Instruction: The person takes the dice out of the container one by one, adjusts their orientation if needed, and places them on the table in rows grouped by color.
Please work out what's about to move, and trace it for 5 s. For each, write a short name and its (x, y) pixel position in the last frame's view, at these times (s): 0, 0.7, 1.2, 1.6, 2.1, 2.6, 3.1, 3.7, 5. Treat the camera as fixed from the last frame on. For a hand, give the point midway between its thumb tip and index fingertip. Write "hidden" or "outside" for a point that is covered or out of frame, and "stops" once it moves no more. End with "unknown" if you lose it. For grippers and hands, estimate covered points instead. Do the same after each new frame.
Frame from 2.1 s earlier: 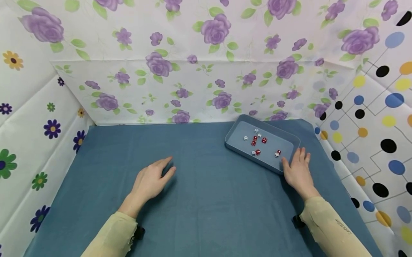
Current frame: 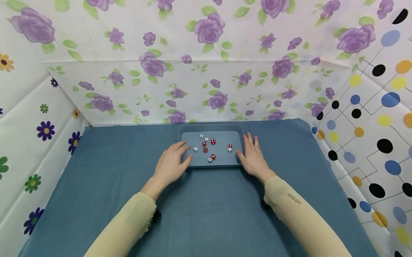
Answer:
red die: (205, 150) (205, 150) (205, 150) (204, 152) (204, 152) (204, 152) (199, 147) (159, 143) (114, 146)
left hand: (190, 150) (198, 146) (202, 150) (203, 151) (202, 151) (203, 152) (198, 149) (162, 145) (118, 148)

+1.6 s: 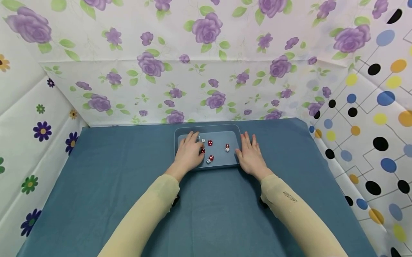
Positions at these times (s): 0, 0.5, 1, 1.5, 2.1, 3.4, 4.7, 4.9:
red die: (203, 151) (203, 151) (202, 151) (198, 146) (159, 142) (113, 146) stops
left hand: (201, 150) (200, 151) (201, 152) (197, 149) (160, 145) (116, 148) stops

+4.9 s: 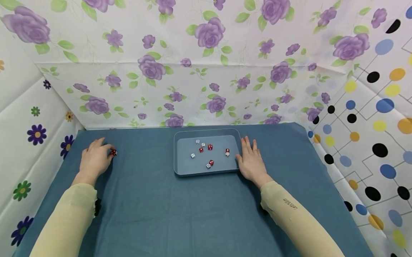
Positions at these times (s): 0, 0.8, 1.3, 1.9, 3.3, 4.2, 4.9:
left hand: (114, 153) (113, 151) (114, 151) (131, 149) (202, 157) (211, 160) (210, 158)

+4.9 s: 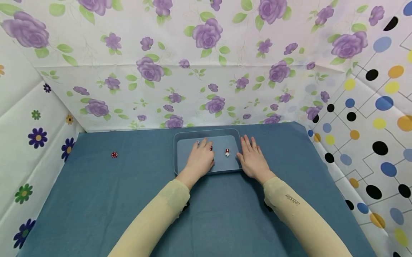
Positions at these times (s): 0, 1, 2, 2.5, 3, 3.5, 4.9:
red die: hidden (211, 159) (207, 156) (196, 153) (178, 158) (159, 158) (121, 155)
left hand: (210, 158) (209, 157) (204, 155) (194, 155) (178, 159) (158, 160) (122, 155)

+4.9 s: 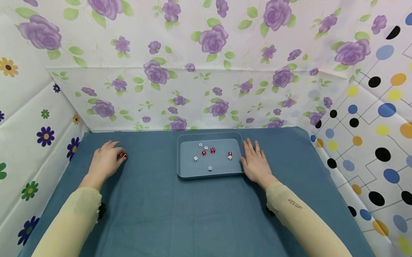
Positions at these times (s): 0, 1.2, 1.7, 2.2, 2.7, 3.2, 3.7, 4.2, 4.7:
left hand: (126, 155) (124, 155) (123, 155) (124, 154) (124, 154) (124, 153) (141, 149) (174, 147) (200, 149)

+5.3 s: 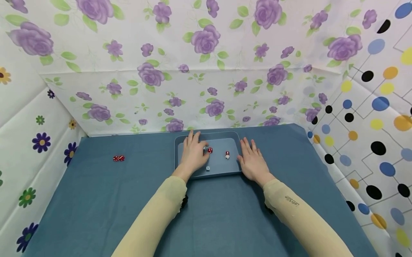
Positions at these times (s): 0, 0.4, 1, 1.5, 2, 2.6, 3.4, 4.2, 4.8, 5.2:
red die: (210, 150) (210, 150) (210, 149) (210, 149) (210, 150) (207, 148) (189, 148) (169, 160) (151, 159) (137, 156)
left hand: (206, 149) (208, 148) (208, 149) (208, 149) (207, 150) (205, 149) (188, 149) (169, 161) (151, 160) (138, 156)

